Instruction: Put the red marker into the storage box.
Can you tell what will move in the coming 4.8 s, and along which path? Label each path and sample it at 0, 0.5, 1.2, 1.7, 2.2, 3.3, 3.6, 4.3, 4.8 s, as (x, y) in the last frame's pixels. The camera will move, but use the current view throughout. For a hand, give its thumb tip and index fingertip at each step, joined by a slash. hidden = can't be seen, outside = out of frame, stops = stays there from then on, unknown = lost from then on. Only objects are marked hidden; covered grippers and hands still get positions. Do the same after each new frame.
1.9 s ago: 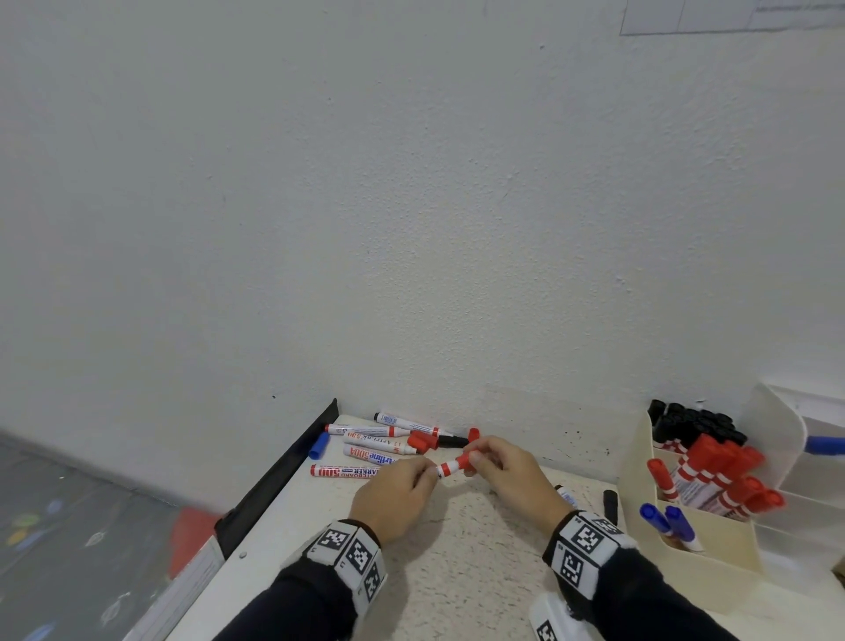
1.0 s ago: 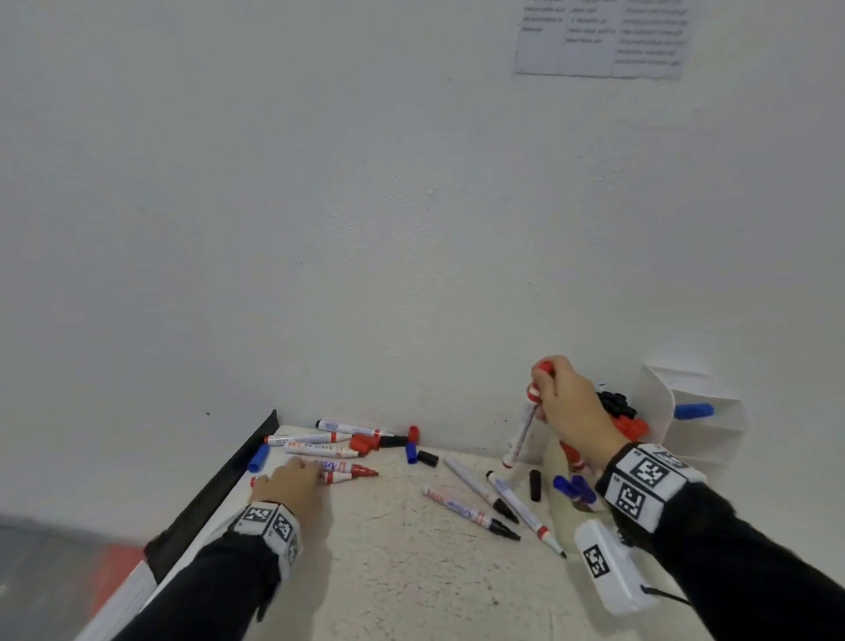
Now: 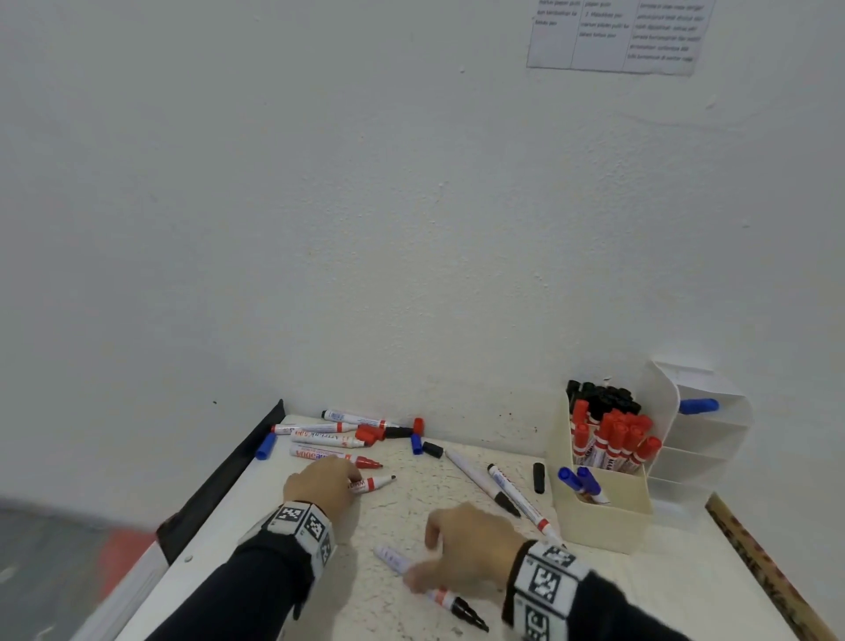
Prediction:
red whiteboard marker: (359, 486) (360, 460) (362, 456) (359, 463) (360, 467) (377, 449) (394, 435) (612, 411) hidden
red marker with red nose: (334, 456) (334, 456) (334, 456) (334, 456) (334, 456) (334, 456) (334, 456) (364, 465) (377, 475)
black marker with black nose: (430, 588) (461, 477) hidden hidden hidden hidden hidden (486, 494) (486, 494)
red marker cap: (419, 426) (419, 426) (419, 426) hidden hidden (390, 446) (415, 409) (629, 370) hidden
blue marker cap: (416, 444) (416, 444) (416, 444) (423, 445) (436, 462) stops
left hand: (357, 482)/(368, 474) (369, 461)/(364, 459) (366, 455)/(367, 454) (364, 464)/(365, 459) (366, 467)/(363, 459) (389, 442)/(382, 478) (379, 428)/(394, 453) (362, 468)/(366, 455) (384, 463)/(386, 452)
right hand: (402, 576)/(425, 551) (453, 472)/(472, 472) (409, 426)/(413, 422) (433, 446)/(427, 438) (444, 451)/(445, 440) (388, 420)/(397, 448) (408, 400)/(406, 414) (624, 369)/(617, 370) (577, 375)/(577, 380)

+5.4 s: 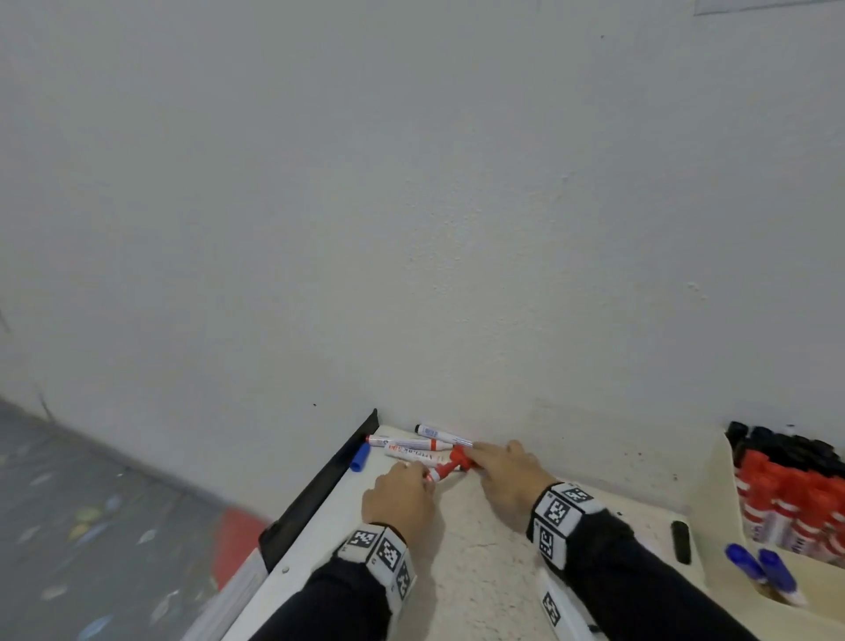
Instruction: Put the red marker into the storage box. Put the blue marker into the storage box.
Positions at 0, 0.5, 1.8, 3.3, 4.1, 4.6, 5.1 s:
red marker with red nose: (433, 476) (438, 484) (640, 454) outside stops
blue whiteboard marker: (416, 456) (416, 456) (431, 511) (457, 493) (451, 480) (337, 460) (350, 459)
red marker cap: (463, 453) (484, 433) (666, 386) outside stops
blue marker cap: (360, 456) (360, 456) (360, 456) (360, 456) (360, 456) (355, 457) (380, 449)
left hand: (433, 477)/(428, 475) (442, 480)/(442, 476) (437, 496)/(438, 478) (460, 490)/(455, 486) (452, 472)/(449, 478) (337, 462)/(336, 466) (348, 458)/(344, 465)
right hand: (489, 466)/(459, 447) (483, 440)/(475, 420) (657, 390)/(653, 381) (610, 450)/(593, 445) (560, 506)/(576, 506) (389, 475)/(353, 447) (383, 474)/(377, 461)

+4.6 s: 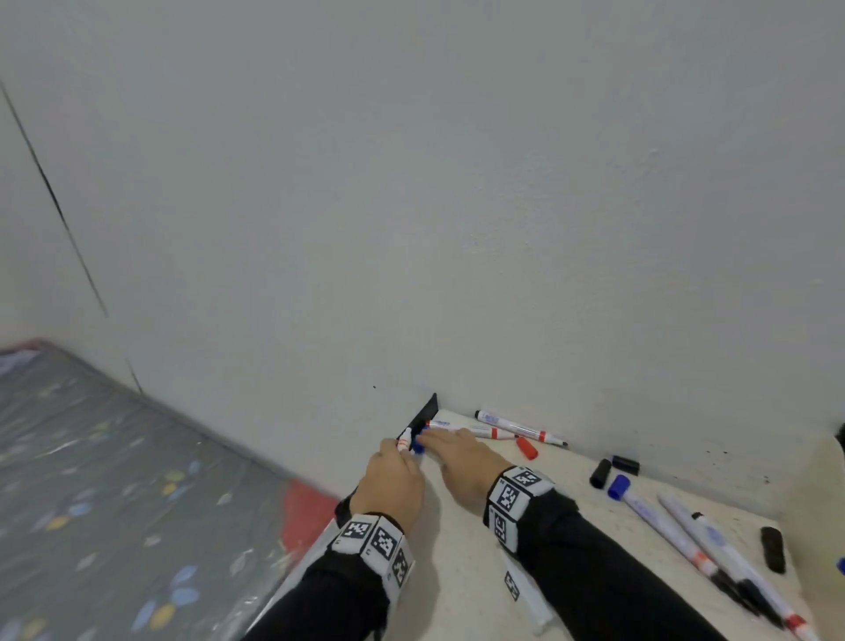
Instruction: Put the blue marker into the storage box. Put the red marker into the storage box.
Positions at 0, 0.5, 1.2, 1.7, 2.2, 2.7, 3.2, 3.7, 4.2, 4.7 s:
blue whiteboard marker: (404, 441) (416, 441) (521, 465) (574, 482) (662, 452) outside outside outside stops
red whiteboard marker: (473, 431) (473, 431) (473, 431) (473, 431) (468, 435) (498, 469) (557, 480) (574, 479) (519, 453) (547, 469)
red marker cap: (527, 448) (527, 448) (527, 448) (527, 448) (527, 448) (527, 448) (527, 448) (527, 448) (543, 448) (600, 431)
blue marker cap: (419, 439) (441, 432) (563, 447) (599, 471) (713, 407) outside outside outside stops
left hand: (404, 443)/(402, 446) (414, 440)/(409, 446) (514, 470)/(527, 452) (582, 471)/(586, 507) (491, 443)/(484, 416) (498, 445)/(491, 445) (558, 476)/(547, 478) (565, 473)/(565, 472) (504, 458)/(508, 450) (553, 468)/(546, 455)
right hand: (454, 459)/(417, 429) (446, 456)/(439, 444) (556, 453)/(557, 439) (601, 443)/(609, 479) (707, 407)/(704, 405) outside outside outside/(844, 387) (561, 480)/(536, 452) (603, 430)/(593, 412)

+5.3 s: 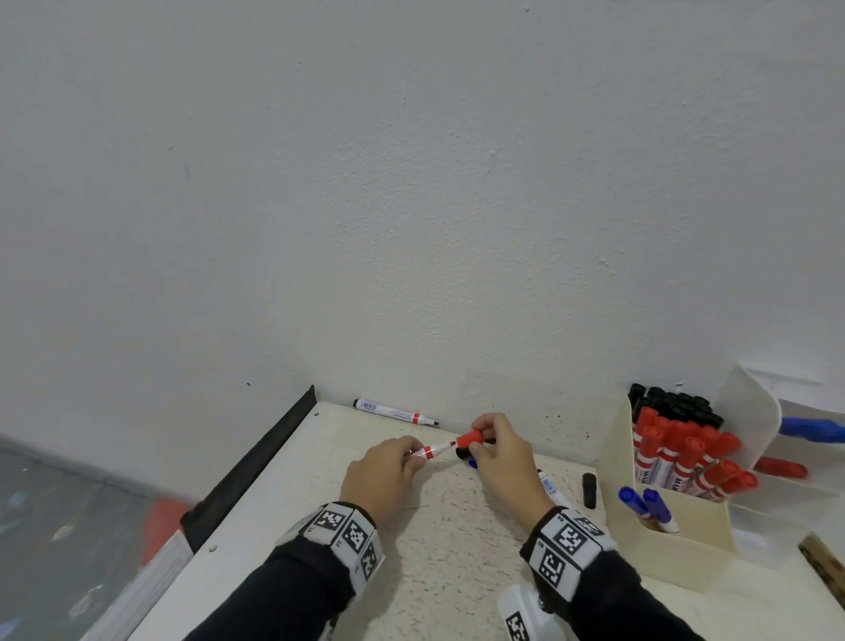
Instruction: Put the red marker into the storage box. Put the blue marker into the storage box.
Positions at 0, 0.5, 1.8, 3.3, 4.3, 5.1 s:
red whiteboard marker: (420, 455) (440, 462) (754, 423) hidden (725, 490) (725, 490)
blue marker with black end: (395, 412) (395, 412) (404, 438) (421, 465) (422, 486) (418, 495)
red marker cap: (470, 439) (454, 453) (815, 382) hidden (740, 484) (740, 484)
blue marker cap: (473, 461) (473, 461) (473, 461) (473, 461) (473, 461) (475, 491)
left hand: (422, 448)/(426, 446) (444, 454)/(434, 485) (411, 429)/(413, 423) (433, 444)/(428, 439) (433, 452)/(427, 456) (423, 452)/(415, 455)
right hand: (474, 437)/(469, 425) (452, 426)/(463, 457) (807, 368)/(790, 365) (603, 361)/(591, 360) (534, 442)/(518, 430) (485, 495)/(471, 474)

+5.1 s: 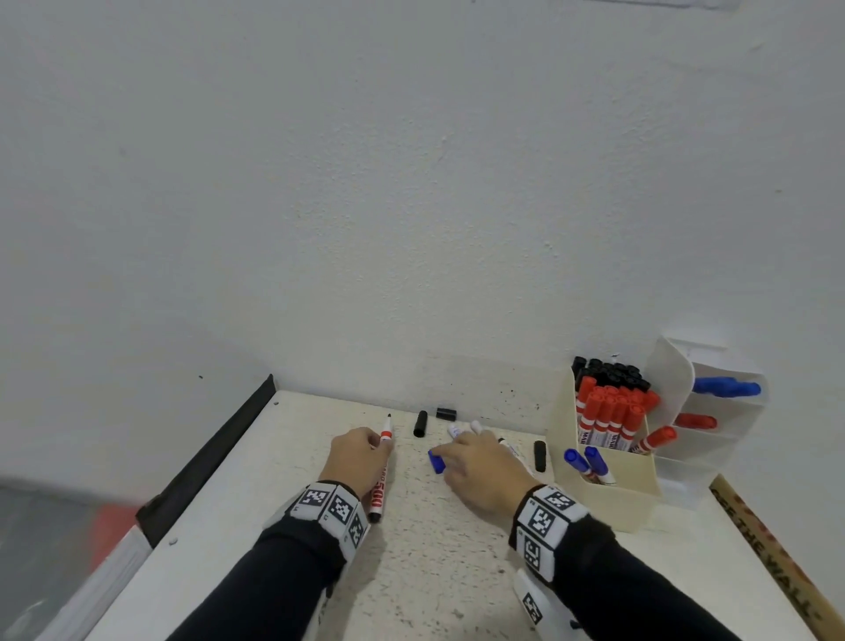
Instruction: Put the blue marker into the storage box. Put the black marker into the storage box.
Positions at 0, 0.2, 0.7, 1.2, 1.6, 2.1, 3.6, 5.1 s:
blue marker with black end: (382, 472) (386, 437) (402, 445) (446, 445) (554, 369) (643, 441) (627, 466) (627, 466)
black marker with black nose: (489, 464) (489, 464) (489, 464) (489, 464) (489, 464) (493, 480) (380, 447) (771, 430)
blue marker cap: (436, 461) (433, 468) (445, 432) (471, 425) (622, 339) (658, 435) (630, 458) (630, 458)
black marker cap: (421, 424) (421, 424) (421, 424) (421, 424) (421, 424) (421, 424) (420, 428) (813, 396)
left hand: (385, 431)/(378, 435) (387, 428)/(386, 429) (405, 442)/(414, 437) (449, 416)/(450, 454) (439, 431)/(441, 416) (476, 462)/(492, 460) (382, 441)/(381, 454) (495, 463)/(508, 458)
right hand: (445, 466)/(432, 449) (433, 465)/(431, 459) (445, 433)/(435, 421) (456, 399)/(473, 435) (590, 326)/(580, 340) (635, 433)/(631, 427) (422, 430)/(413, 421) (784, 390)/(781, 392)

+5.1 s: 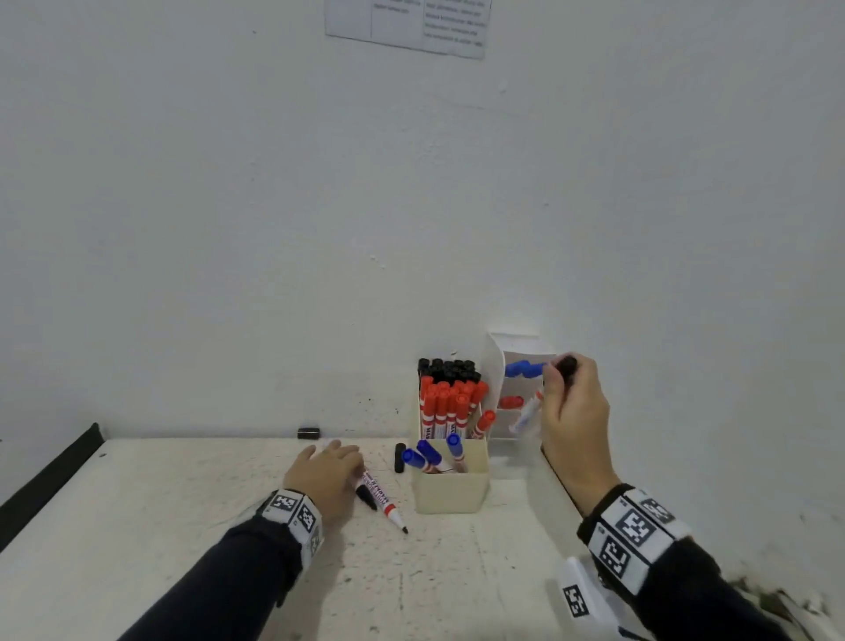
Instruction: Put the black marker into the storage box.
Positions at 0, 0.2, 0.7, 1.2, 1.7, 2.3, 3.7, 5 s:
black marker with black nose: (536, 400) (533, 414) (502, 433) stops
black marker with black nose: (359, 490) (354, 493) (343, 496) (283, 463) (248, 463) (256, 473) (533, 433) (501, 435)
black marker with red band: (380, 498) (380, 498) (380, 498) hidden hidden hidden (388, 494) (238, 454)
black marker cap: (565, 367) (548, 414) (506, 434) stops
black marker cap: (400, 457) (400, 457) (400, 457) (402, 452) (404, 446) (321, 430) (567, 389) (505, 435)
left hand: (350, 473)/(366, 466) (350, 471)/(364, 468) (342, 479)/(357, 471) (291, 460)/(285, 470) (253, 450)/(252, 464) (255, 468)/(265, 473) (370, 500)/(390, 473) (228, 465)/(238, 449)
right hand: (547, 366)/(543, 368) (537, 415)/(540, 405) (518, 424)/(532, 416) (326, 437)/(317, 438) (366, 456)/(378, 455) (328, 430)/(314, 417) (551, 382)/(541, 397) (319, 407)/(296, 399)

